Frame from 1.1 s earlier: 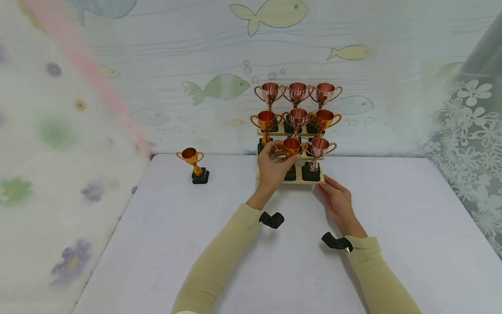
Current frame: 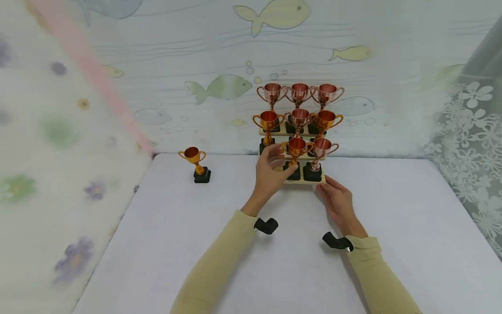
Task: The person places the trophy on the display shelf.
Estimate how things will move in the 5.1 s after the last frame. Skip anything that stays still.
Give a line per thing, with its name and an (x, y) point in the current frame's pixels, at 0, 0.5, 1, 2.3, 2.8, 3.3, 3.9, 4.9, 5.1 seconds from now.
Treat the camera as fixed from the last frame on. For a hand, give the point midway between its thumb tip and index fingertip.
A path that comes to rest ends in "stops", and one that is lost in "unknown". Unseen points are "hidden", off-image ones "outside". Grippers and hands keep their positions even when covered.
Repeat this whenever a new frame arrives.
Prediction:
small gold trophy with black base: (197, 164) (197, 164) (197, 164) (196, 165) (201, 169) (219, 173) (246, 175) (269, 161) (270, 160)
left hand: (286, 155) (244, 174) (184, 174) (193, 156) (199, 160) (218, 161) (245, 162) (270, 150) (270, 149)

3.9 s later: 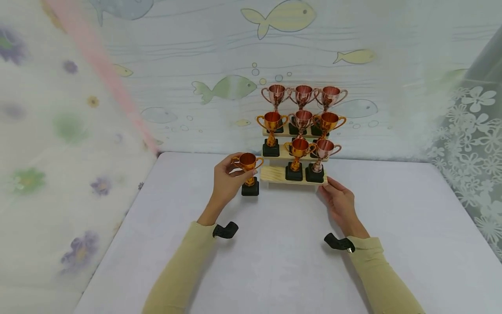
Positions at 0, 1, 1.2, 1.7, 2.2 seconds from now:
small gold trophy with black base: (249, 174) (272, 161) stops
left hand: (249, 162) (273, 151) stops

